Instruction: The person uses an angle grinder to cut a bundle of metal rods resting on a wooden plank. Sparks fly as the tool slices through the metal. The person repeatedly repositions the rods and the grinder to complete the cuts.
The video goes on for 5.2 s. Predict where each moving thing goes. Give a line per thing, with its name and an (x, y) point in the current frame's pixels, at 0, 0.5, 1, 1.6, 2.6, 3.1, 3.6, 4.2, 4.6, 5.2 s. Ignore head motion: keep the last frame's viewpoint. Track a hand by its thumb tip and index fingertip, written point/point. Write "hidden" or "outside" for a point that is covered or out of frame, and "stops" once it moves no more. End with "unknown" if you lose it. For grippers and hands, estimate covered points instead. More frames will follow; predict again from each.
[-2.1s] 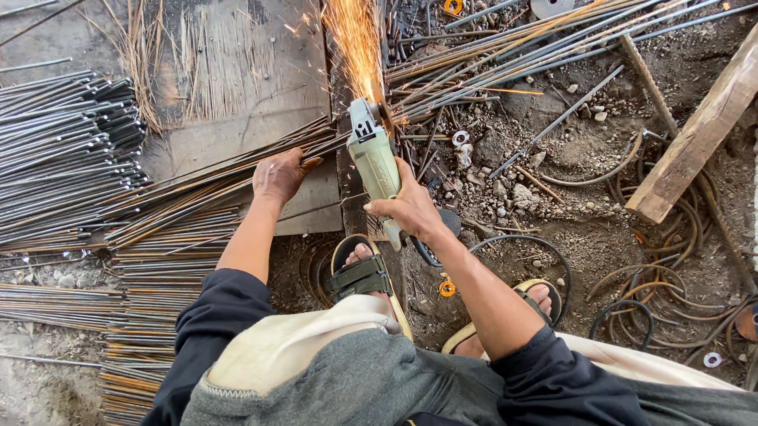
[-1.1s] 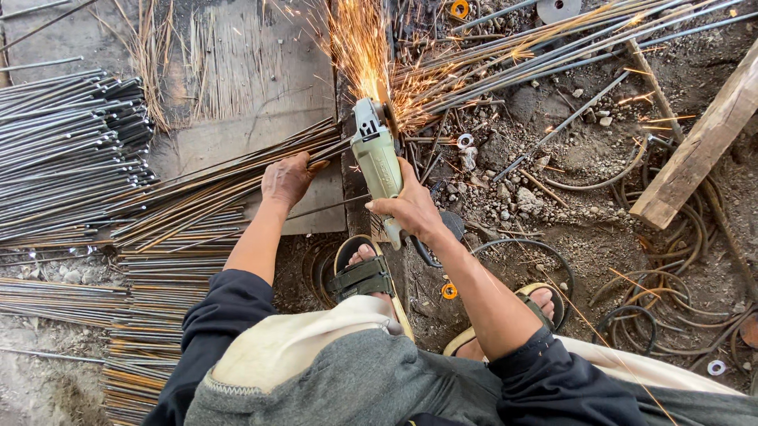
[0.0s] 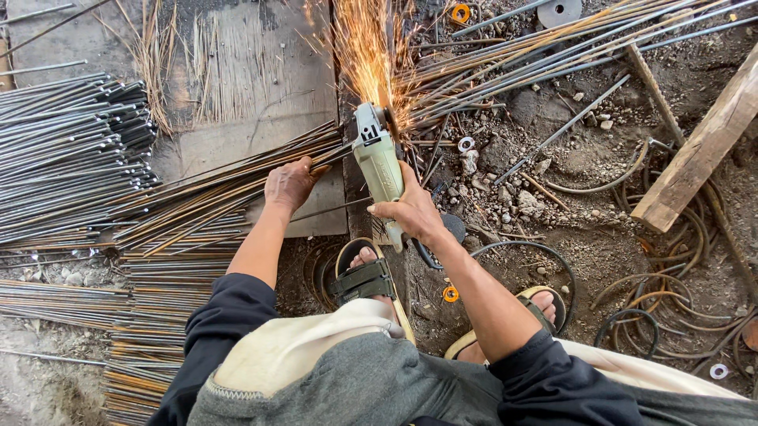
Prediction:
pale green angle grinder: (378, 163) (379, 163) (378, 163) (395, 154) (433, 131) (448, 123) (502, 132) (595, 145) (594, 144) (586, 152)
bundle of short metal rods: (243, 191) (245, 190) (246, 191) (231, 198) (224, 197) stops
bundle of long metal rods: (535, 70) (537, 69) (536, 70) (554, 62) stops
single thin rusty rod: (291, 220) (291, 220) (291, 220) (291, 220) (291, 220) (291, 220) (291, 220) (294, 227) (334, 203) outside
left hand: (325, 167)/(307, 172) (325, 167)/(310, 173) (326, 168)/(312, 174) (295, 176)/(275, 182) (288, 178)/(262, 176) (435, 224)/(429, 228) (378, 214)/(370, 205) (317, 233)/(310, 228) (341, 210)/(340, 210) outside/(475, 0)
right hand: (368, 213)/(396, 162) (370, 212)/(398, 162) (365, 212)/(393, 161) (377, 208)/(411, 154) (403, 174)/(445, 128) (410, 163)/(457, 125) (466, 167)/(522, 131) (552, 183)/(617, 156) (539, 183)/(613, 156) (419, 143)/(416, 113)

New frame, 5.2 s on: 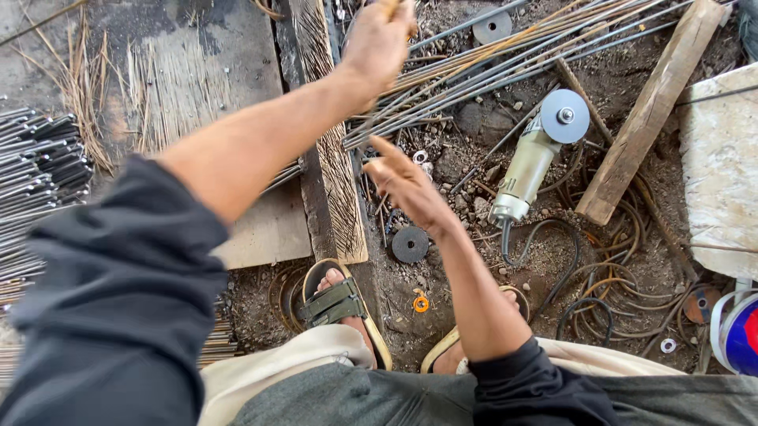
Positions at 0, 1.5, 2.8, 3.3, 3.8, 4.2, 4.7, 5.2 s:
bundle of long metal rods: (509, 72) (476, 78) (492, 86) (484, 92) (469, 103) (425, 117) (340, 148) (343, 157)
left hand: (406, 5)/(411, 29) (406, 134)/(396, 122) (414, 122)/(405, 138) (376, 150)/(366, 169) (466, 112)/(432, 105) (383, 142)/(365, 161) (285, 185)/(266, 188) (296, 187)/(276, 193)
right hand: (373, 166)/(368, 135) (423, 89)/(444, 91) (513, 62)/(498, 65) (494, 66)/(474, 92) (341, 158)/(354, 161) (265, 172)/(256, 178) (315, 211)/(320, 209) (486, 177)/(536, 179)

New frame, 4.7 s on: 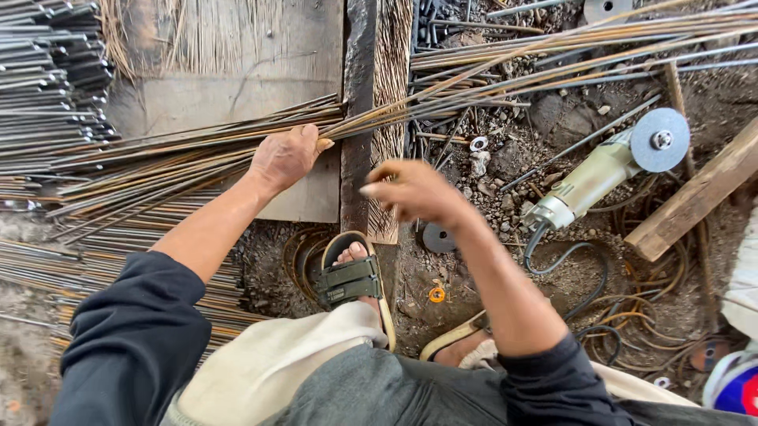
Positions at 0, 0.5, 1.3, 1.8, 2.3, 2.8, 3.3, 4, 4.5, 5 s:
pale green angle grinder: (599, 175) (600, 173) (599, 169) (598, 173) (611, 173) (594, 131) (550, 122) (549, 121) (563, 114) (526, 120)
bundle of long metal rods: (397, 114) (393, 128) (384, 132) (389, 132) (389, 129) stops
left hand: (329, 143)/(307, 141) (341, 149)/(317, 150) (343, 152)/(316, 153) (343, 152)/(316, 153) (342, 152)/(317, 149) (341, 156)/(319, 142) (335, 147)/(327, 142) (333, 149)/(332, 128) (332, 147)/(329, 130) (333, 134)/(329, 146)
right hand: (366, 189)/(368, 185) (549, 183)/(603, 198) (536, 183)/(602, 201) (551, 212)/(616, 199) (570, 209)/(621, 200) (549, 173)/(578, 145) (513, 181)/(547, 139) (508, 182)/(541, 139) (517, 179)/(554, 122) (487, 186)/(513, 141)

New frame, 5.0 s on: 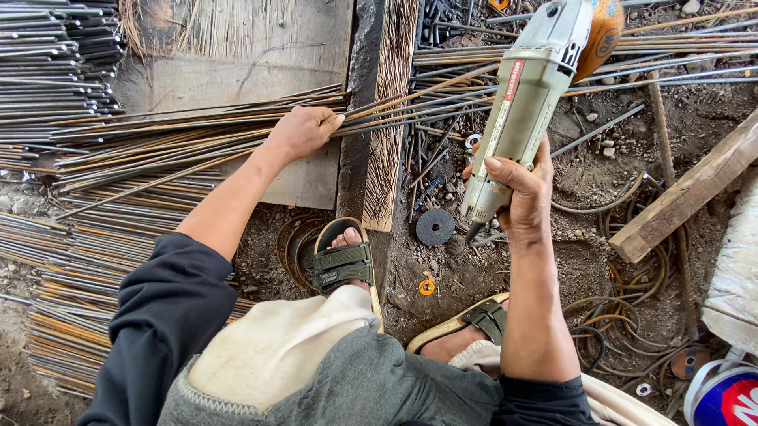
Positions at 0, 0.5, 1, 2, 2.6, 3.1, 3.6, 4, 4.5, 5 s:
pale green angle grinder: (525, 106) (504, 110) (456, 122) (395, 134) (395, 137) (397, 149) (399, 163) (395, 142) stops
bundle of long metal rods: (397, 115) (397, 113) (397, 113) (414, 114) (412, 113) stops
left hand: (338, 120)/(334, 132) (456, 212)/(455, 220) (374, 170)/(378, 176) (316, 144)/(298, 139) (312, 142)/(295, 139) (305, 140)/(293, 138) stops
right hand: (487, 162)/(512, 124) (454, 152)/(499, 119) (422, 177)/(464, 129) (379, 185)/(413, 140) (379, 188)/(410, 144) (380, 198)/(414, 153) (382, 212)/(416, 167) (379, 190)/(410, 145) (382, 198)/(412, 155) (383, 195)/(412, 153)

